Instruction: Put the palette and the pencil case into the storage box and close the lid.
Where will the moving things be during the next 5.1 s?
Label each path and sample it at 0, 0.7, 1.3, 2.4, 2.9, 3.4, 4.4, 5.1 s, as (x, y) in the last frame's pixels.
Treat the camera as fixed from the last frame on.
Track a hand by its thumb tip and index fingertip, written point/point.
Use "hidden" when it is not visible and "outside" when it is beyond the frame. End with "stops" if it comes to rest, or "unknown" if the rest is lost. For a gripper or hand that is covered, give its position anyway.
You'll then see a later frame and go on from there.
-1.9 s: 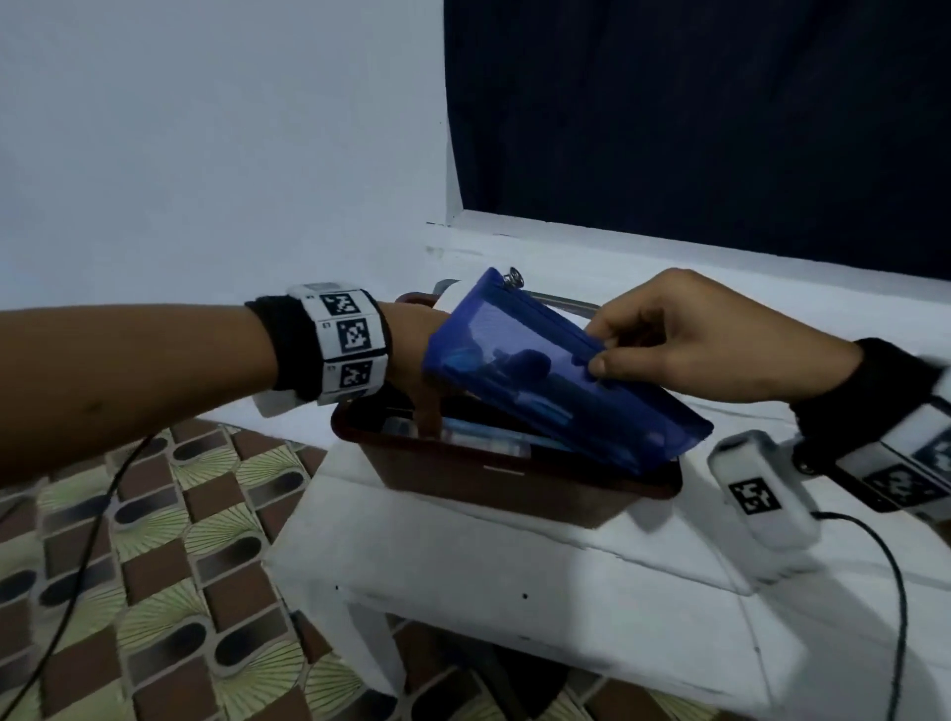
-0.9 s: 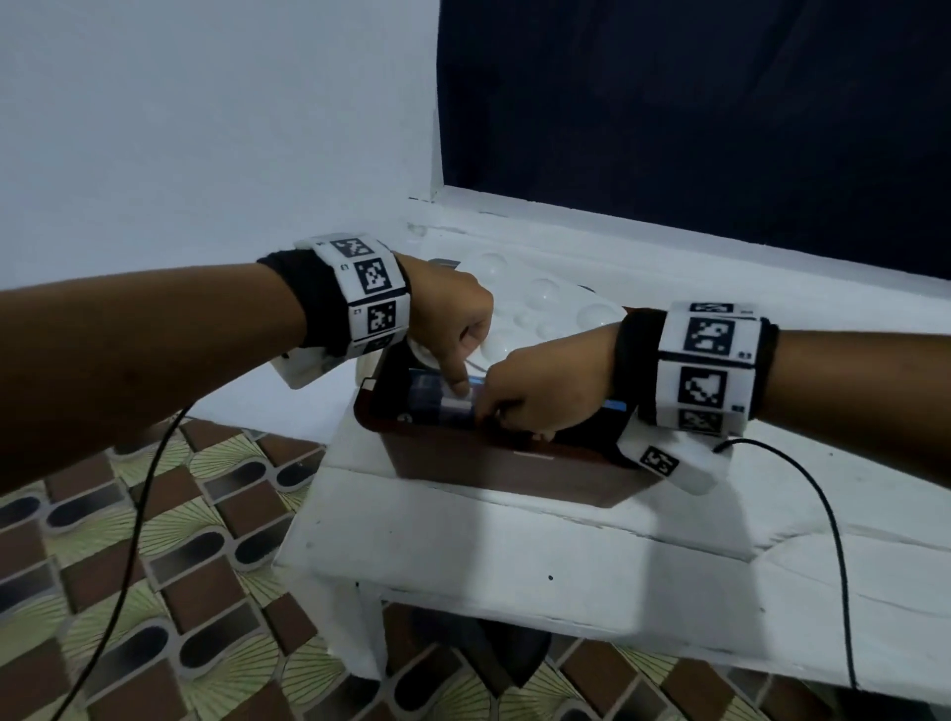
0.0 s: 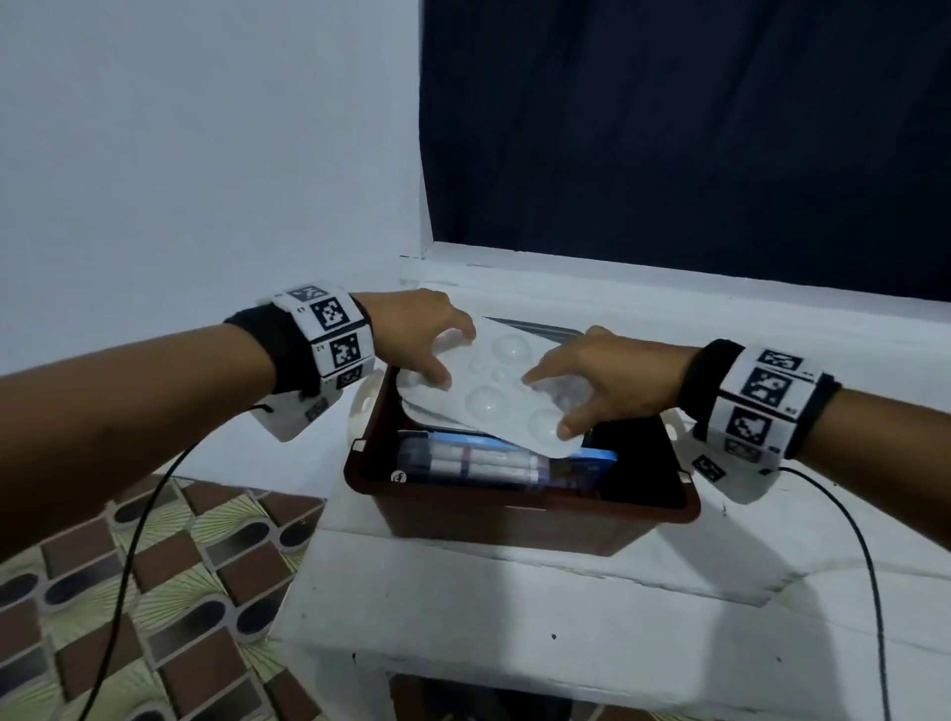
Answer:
white plastic paint palette: (498, 384) (507, 434) (507, 434) (507, 434) (507, 434) (507, 434) hidden hidden
gray plastic box lid: (532, 330) (532, 330) (532, 330) (522, 335) (548, 199) (567, 362) (551, 411) (592, 437)
left hand: (454, 382)/(470, 338) (403, 362)/(392, 336) (428, 351)/(410, 371) (448, 319)/(437, 306) (442, 170)/(434, 140) (436, 336)/(436, 321) (420, 381)/(416, 347) (697, 457)/(683, 401)
right hand: (554, 435)/(523, 378) (625, 378)/(620, 357) (677, 387)/(680, 397) (589, 335)/(602, 337) (655, 205)/(656, 199) (692, 363)/(700, 339) (685, 408)/(694, 417) (741, 441)/(725, 434)

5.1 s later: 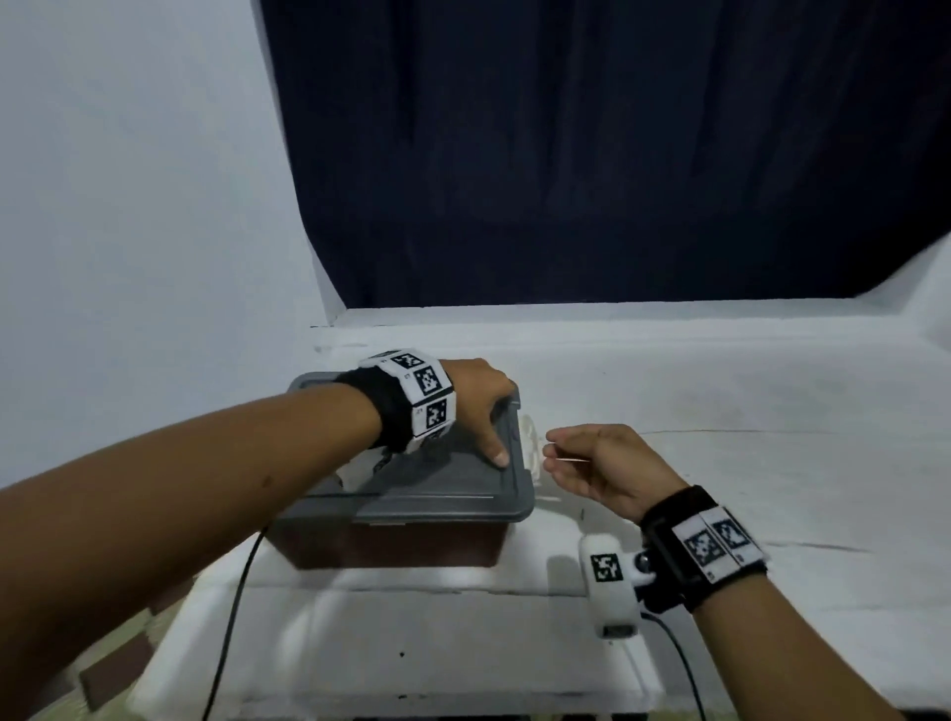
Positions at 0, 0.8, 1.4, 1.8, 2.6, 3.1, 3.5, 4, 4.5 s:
gray plastic box lid: (416, 461) (415, 460) (412, 461) (411, 451) (395, 460) (390, 466) (380, 462) (356, 445) (426, 459)
brown plastic storage box: (394, 538) (394, 538) (394, 538) (394, 538) (394, 538) (394, 538) (394, 538) (394, 538) (462, 528)
left hand: (506, 464)/(500, 418) (502, 466)/(493, 416) (501, 469)/(493, 423) (486, 435)/(470, 413) (241, 460)/(250, 472) (269, 432)/(293, 445) (291, 427)/(292, 438) (274, 439)/(248, 464) (320, 488)/(304, 488)
right hand: (558, 445)/(549, 442) (512, 434)/(514, 443) (505, 435)/(514, 443) (515, 426)/(539, 434) (295, 479)/(315, 436) (304, 479)/(315, 415) (305, 477)/(314, 414) (335, 457)/(353, 435) (557, 470)/(575, 475)

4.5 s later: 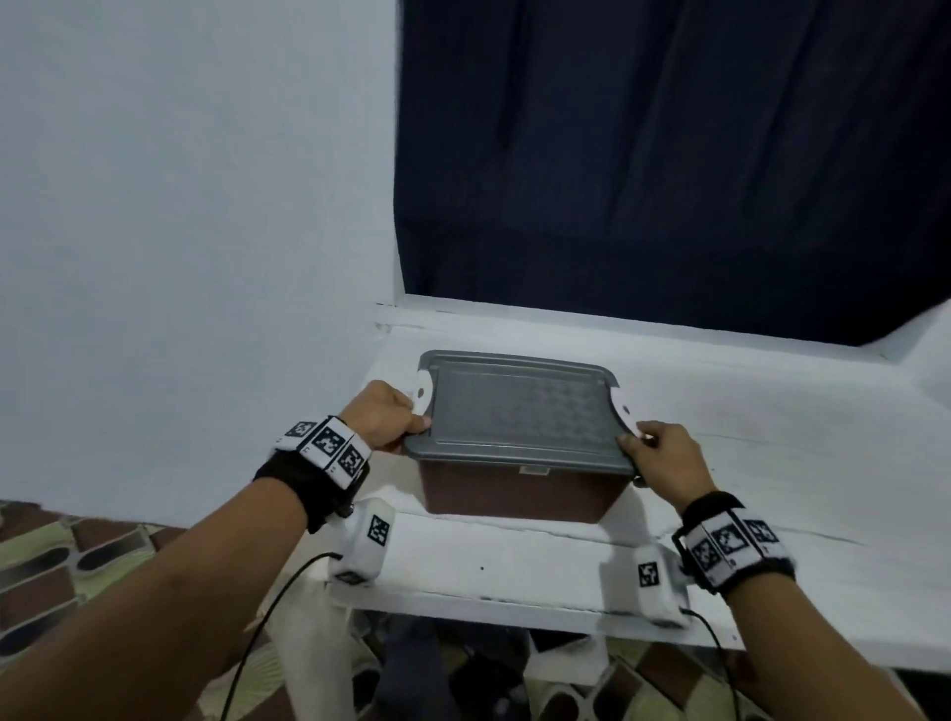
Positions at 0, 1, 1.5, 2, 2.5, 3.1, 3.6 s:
gray plastic box lid: (520, 412) (791, 486) (821, 491) (755, 413) (692, 340) (669, 318) (671, 319)
brown plastic storage box: (517, 488) (760, 562) (773, 567) (720, 482) (670, 399) (652, 374) (652, 374)
left hand: (430, 423)/(420, 421) (703, 489)/(653, 467) (737, 534)/(715, 532) (689, 445)/(655, 412) (643, 365)/(618, 355) (626, 341)/(602, 325) (627, 339)/(603, 326)
right hand: (623, 436)/(634, 444) (919, 523)/(925, 506) (932, 584)/(923, 539) (835, 483)/(861, 475) (748, 390)/(756, 376) (722, 361)/(726, 349) (721, 360)/(728, 350)

